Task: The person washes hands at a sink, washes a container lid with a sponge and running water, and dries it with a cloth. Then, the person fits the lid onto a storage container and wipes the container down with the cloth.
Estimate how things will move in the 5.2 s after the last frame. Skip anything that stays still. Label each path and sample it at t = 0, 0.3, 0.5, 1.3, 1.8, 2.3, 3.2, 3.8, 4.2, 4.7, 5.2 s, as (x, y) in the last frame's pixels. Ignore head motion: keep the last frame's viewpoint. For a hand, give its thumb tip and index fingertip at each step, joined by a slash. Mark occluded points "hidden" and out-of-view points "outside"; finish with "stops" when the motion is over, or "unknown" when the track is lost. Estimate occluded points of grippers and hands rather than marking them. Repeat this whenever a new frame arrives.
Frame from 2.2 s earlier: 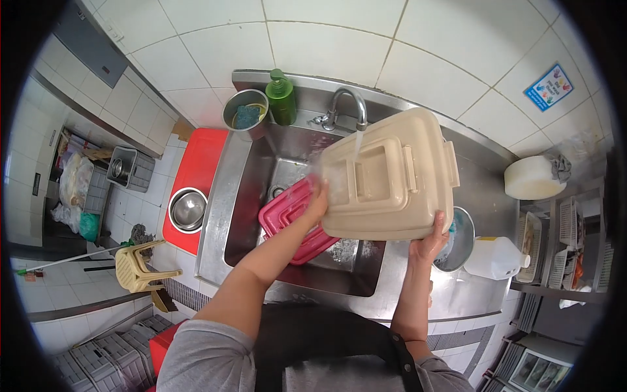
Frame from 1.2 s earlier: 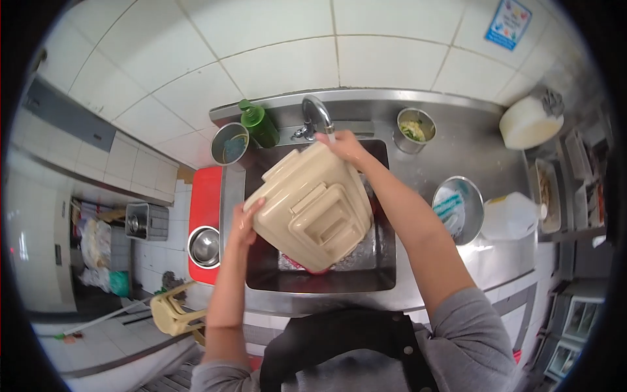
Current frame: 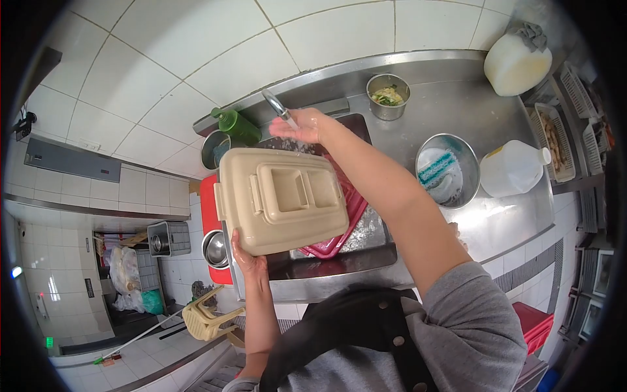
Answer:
beige container lid: (282, 199) (288, 196) (300, 178) (335, 174) (302, 195) (318, 189) (332, 171) (304, 194) (277, 218) (309, 185) (333, 197)
left hand: (233, 231)/(241, 220) (239, 221)/(246, 212) (247, 184)/(253, 180) (315, 110)/(299, 113) (267, 193)/(272, 167) (279, 180)/(282, 159) (310, 128)/(311, 131) (243, 184)/(246, 176) (198, 253)/(205, 238) (241, 217)/(255, 215) (295, 200)/(300, 201)
right hand: (285, 114)/(278, 122) (283, 157)/(282, 164) (309, 124)/(318, 122) (352, 173)/(354, 172) (287, 186)/(286, 188) (273, 132)/(272, 146) (315, 170)/(311, 178) (387, 217)/(380, 216) (343, 182)/(350, 176) (363, 151)/(368, 146) (352, 242)/(352, 230)

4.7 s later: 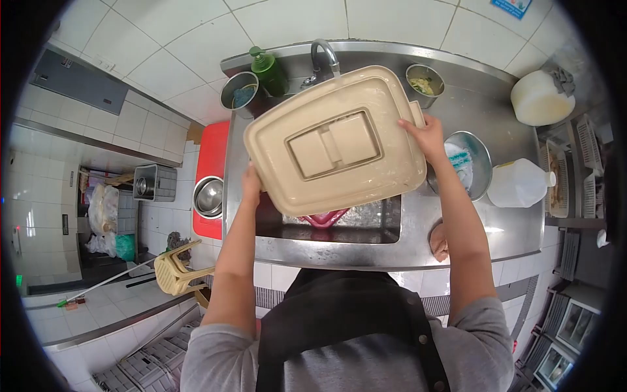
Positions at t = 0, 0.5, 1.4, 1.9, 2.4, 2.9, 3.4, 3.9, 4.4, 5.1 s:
beige container lid: (335, 143) (358, 160) (273, 190) (226, 177) (182, 185) (182, 175) (233, 159) (258, 169) (255, 174) (286, 162)
peach cloth: (439, 241) (439, 241) (439, 241) (439, 241) (439, 241) (439, 241) (439, 241) (435, 231) (384, 193) (334, 49)
chrome faucet handle: (308, 82) (308, 82) (308, 82) (308, 82) (309, 83) (291, 76) (307, 81) stops
left hand: (250, 162)/(264, 165) (307, 160)/(310, 163) (244, 155)/(258, 162) (164, 178)/(177, 169) (161, 216)/(165, 211) (176, 209)/(176, 203) (195, 182)/(200, 174) (214, 176)/(220, 169) (227, 186)/(231, 180) (243, 201)/(260, 197)
right hand: (401, 121)/(404, 119) (394, 193)/(403, 178) (249, 228)/(245, 218) (335, 205)/(335, 186) (311, 86)/(310, 83) (297, 83)/(294, 81) (407, 216)/(433, 204) (440, 221)/(444, 216) (392, 168)/(388, 176) (315, 47)/(312, 49)

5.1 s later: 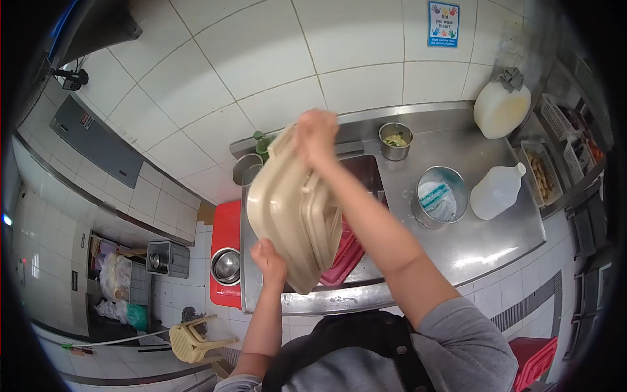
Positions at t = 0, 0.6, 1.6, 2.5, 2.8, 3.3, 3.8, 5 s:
beige container lid: (292, 211) (296, 195) (244, 183) (252, 200) (256, 195) (260, 198) (251, 201) (270, 204)
peach cloth: (313, 127) (338, 140) (307, 244) (263, 225) (327, 245) (318, 210) (315, 233) (297, 193)
left hand: (264, 238)/(275, 241) (269, 239)/(278, 240) (198, 217)/(218, 195) (218, 223)/(226, 213) (206, 221)/(215, 207) (209, 239)/(212, 217) (211, 244)/(219, 229) (234, 241)/(246, 228)
right hand: (302, 128)/(300, 130) (329, 135)/(328, 135) (304, 261)/(293, 253) (261, 249)/(247, 235) (317, 260)/(310, 250) (323, 213)/(323, 195) (329, 228)/(327, 225) (303, 203)/(298, 201)

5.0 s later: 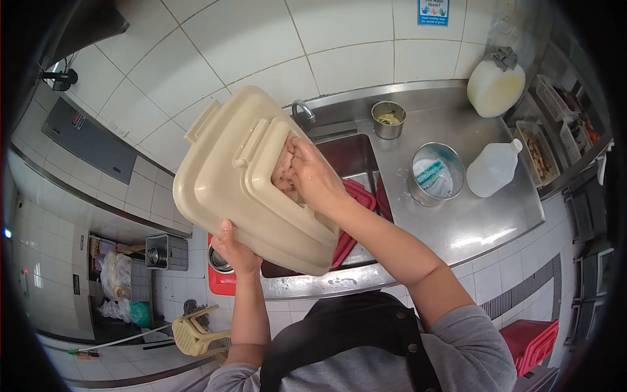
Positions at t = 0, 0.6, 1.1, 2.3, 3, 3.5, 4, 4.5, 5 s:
beige container lid: (260, 181) (252, 186) (222, 178) (234, 194) (254, 197) (225, 199) (215, 194) (278, 209) (263, 198)
peach cloth: (287, 169) (333, 145) (338, 198) (335, 208) (316, 181) (303, 186) (312, 179) (340, 180) (292, 161)
left hand: (224, 221)/(236, 208) (193, 230)/(205, 208) (166, 258)/(172, 222) (171, 242)/(180, 219) (185, 230)/(196, 210) (176, 238)/(184, 214) (241, 190)/(233, 177) (213, 249)/(227, 232) (227, 231)/(237, 221)
right hand: (293, 178)/(288, 176) (329, 108)/(316, 87) (318, 182)/(316, 176) (320, 182)/(323, 183) (275, 181)/(280, 151) (298, 192)/(302, 174) (287, 182)/(282, 167) (333, 162)/(346, 155) (303, 140)/(289, 133)

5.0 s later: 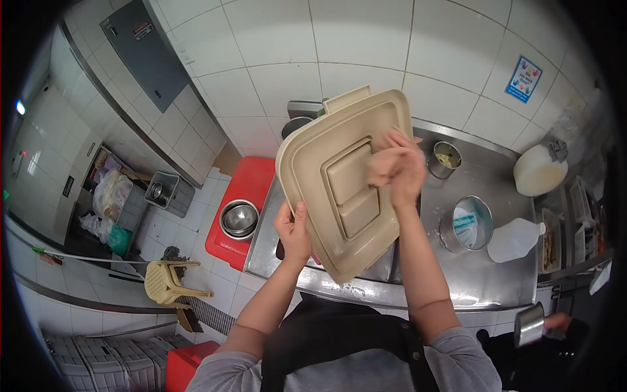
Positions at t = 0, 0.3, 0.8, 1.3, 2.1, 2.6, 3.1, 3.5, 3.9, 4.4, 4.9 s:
beige container lid: (347, 186) (328, 187) (294, 172) (251, 162) (238, 168) (245, 169) (232, 176) (150, 220) (141, 256) (154, 202) (182, 169)
peach cloth: (390, 165) (321, 189) (271, 176) (296, 219) (285, 181) (227, 175) (203, 191) (155, 234) (144, 271) (151, 221) (169, 186)
stack of shallow steel bowls: (239, 219) (239, 219) (239, 219) (239, 219) (239, 219) (239, 219) (239, 219) (239, 219) (245, 217) (284, 193) outside
left hand: (299, 203)/(307, 197) (274, 197)/(288, 196) (232, 185)/(248, 182) (196, 165)/(209, 165) (193, 167)/(198, 159) (204, 165)/(209, 156) (179, 184)/(190, 177) (115, 246)/(119, 244) (106, 282)/(110, 283) (105, 228)/(113, 221) (117, 171)/(133, 167)
right hand: (413, 152)/(395, 139) (294, 187)/(312, 152) (257, 170)/(263, 144) (315, 188)/(316, 188) (284, 174)/(282, 167) (223, 184)/(218, 170) (227, 191)/(217, 173) (244, 214)/(244, 216) (250, 222)/(259, 225) (301, 208)/(306, 195) outside

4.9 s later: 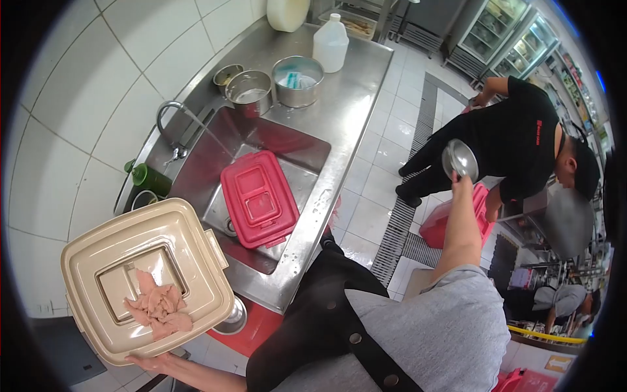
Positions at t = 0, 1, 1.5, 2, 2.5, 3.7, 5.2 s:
beige container lid: (145, 281) (148, 282) (147, 269) (137, 258) (146, 353) (137, 214) (146, 186)
peach cloth: (157, 306) (167, 303) (167, 294) (157, 281) (161, 353) (155, 231) (217, 193)
stack of shallow steel bowls: (459, 162) (478, 151) (466, 120) (402, 103) (177, 242) hidden (199, 232)
left hand: (124, 357)/(128, 344) (126, 352)/(128, 341) (121, 352)/(124, 340) (118, 347)/(118, 334) outside (133, 280)/(133, 271) (121, 241)/(121, 240)
right hand: (466, 171)/(464, 171) (474, 128)/(471, 127) (478, 112)/(476, 112) (415, 122)/(413, 121) (209, 230)/(204, 228) (165, 229)/(150, 224) (215, 208)/(221, 206)

